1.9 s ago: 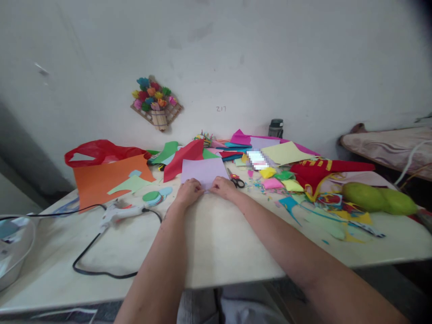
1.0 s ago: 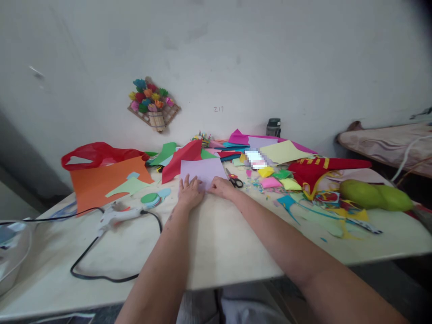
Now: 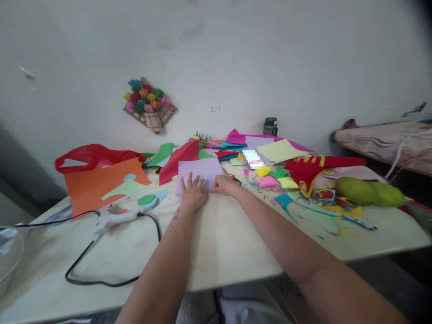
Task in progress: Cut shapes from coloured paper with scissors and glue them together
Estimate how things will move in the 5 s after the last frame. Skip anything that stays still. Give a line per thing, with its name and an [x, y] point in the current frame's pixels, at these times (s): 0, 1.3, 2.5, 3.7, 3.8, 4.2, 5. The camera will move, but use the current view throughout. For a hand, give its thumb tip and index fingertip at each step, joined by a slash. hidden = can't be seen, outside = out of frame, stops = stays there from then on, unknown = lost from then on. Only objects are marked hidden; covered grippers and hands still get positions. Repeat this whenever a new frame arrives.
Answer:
right hand: [212, 190]/[215, 190] [223, 174]/[224, 175] [218, 190]/[220, 190] [226, 190]/[228, 189] [226, 190]/[229, 189] [227, 190]/[230, 189] [227, 190]/[229, 171]

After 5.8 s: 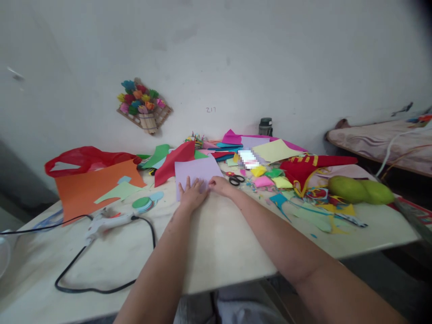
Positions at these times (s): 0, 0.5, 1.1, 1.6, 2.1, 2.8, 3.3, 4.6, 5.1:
left hand: [208, 189]/[203, 181] [199, 196]/[198, 194] [198, 194]/[196, 195] [198, 193]/[195, 196] [197, 193]/[194, 188] [202, 191]/[197, 181] [201, 191]/[194, 183] [188, 196]/[185, 196] [185, 197]/[179, 196]
right hand: [210, 187]/[208, 186] [213, 191]/[212, 189] [209, 190]/[212, 189] [206, 190]/[213, 189] [205, 191]/[212, 189] stops

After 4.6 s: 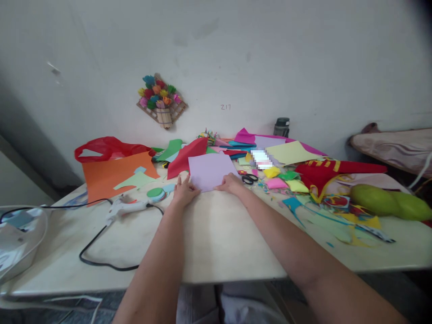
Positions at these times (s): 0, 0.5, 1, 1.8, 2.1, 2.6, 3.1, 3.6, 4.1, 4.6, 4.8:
left hand: [198, 191]/[195, 190] [195, 191]/[190, 189] [206, 184]/[195, 174] [192, 187]/[187, 179] [212, 183]/[212, 174] [213, 189]/[212, 181] [216, 186]/[206, 179] [210, 186]/[206, 179] [208, 186]/[205, 178] [208, 187]/[204, 178] [206, 186]/[206, 181]
right hand: [214, 188]/[222, 185] [214, 189]/[222, 186] [214, 188]/[223, 186] [214, 188]/[222, 186] [213, 188]/[220, 185] [226, 184]/[223, 182] [225, 184]/[226, 183] [226, 183]/[226, 175] [240, 179]/[235, 171] [222, 188]/[221, 190] [223, 186]/[223, 189]

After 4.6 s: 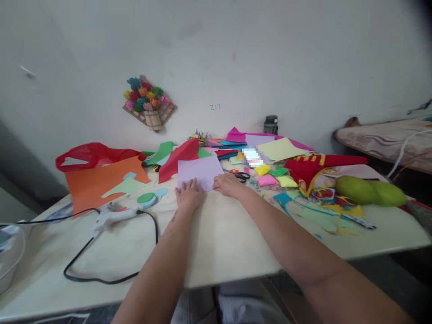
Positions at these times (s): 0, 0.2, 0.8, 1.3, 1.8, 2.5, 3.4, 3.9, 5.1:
left hand: [201, 188]/[196, 179] [199, 188]/[199, 183] [203, 191]/[203, 189] [202, 191]/[203, 191] [202, 191]/[202, 191] [202, 190]/[201, 191] [201, 188]/[200, 190] [200, 188]/[198, 182] unknown

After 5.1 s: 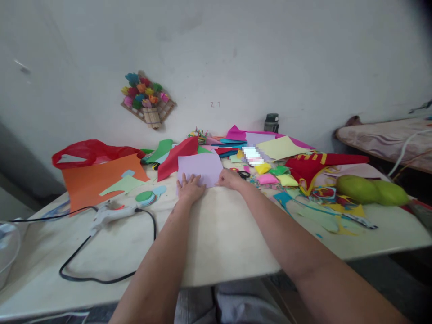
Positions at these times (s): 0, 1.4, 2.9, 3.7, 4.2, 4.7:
right hand: [216, 185]/[220, 185] [227, 183]/[232, 182] [214, 179]/[210, 178] [198, 190]/[199, 190] stops

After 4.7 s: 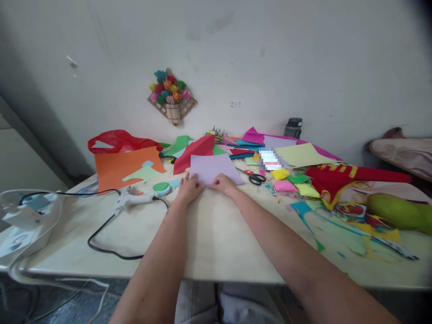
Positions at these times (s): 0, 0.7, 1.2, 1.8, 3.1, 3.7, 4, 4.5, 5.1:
left hand: [205, 186]/[200, 190] [202, 186]/[195, 190] [198, 186]/[193, 191] [204, 185]/[198, 177] [217, 187]/[218, 179] [217, 186]/[216, 177] [209, 185]/[209, 178] [216, 185]/[217, 188] [215, 184]/[216, 186]
right hand: [208, 186]/[213, 188] [209, 187]/[213, 187] [208, 187]/[214, 187] [208, 187]/[213, 186] [218, 182]/[216, 175] [237, 175]/[234, 172] [233, 183]/[231, 184] [231, 182]/[232, 186] [229, 182]/[230, 185]

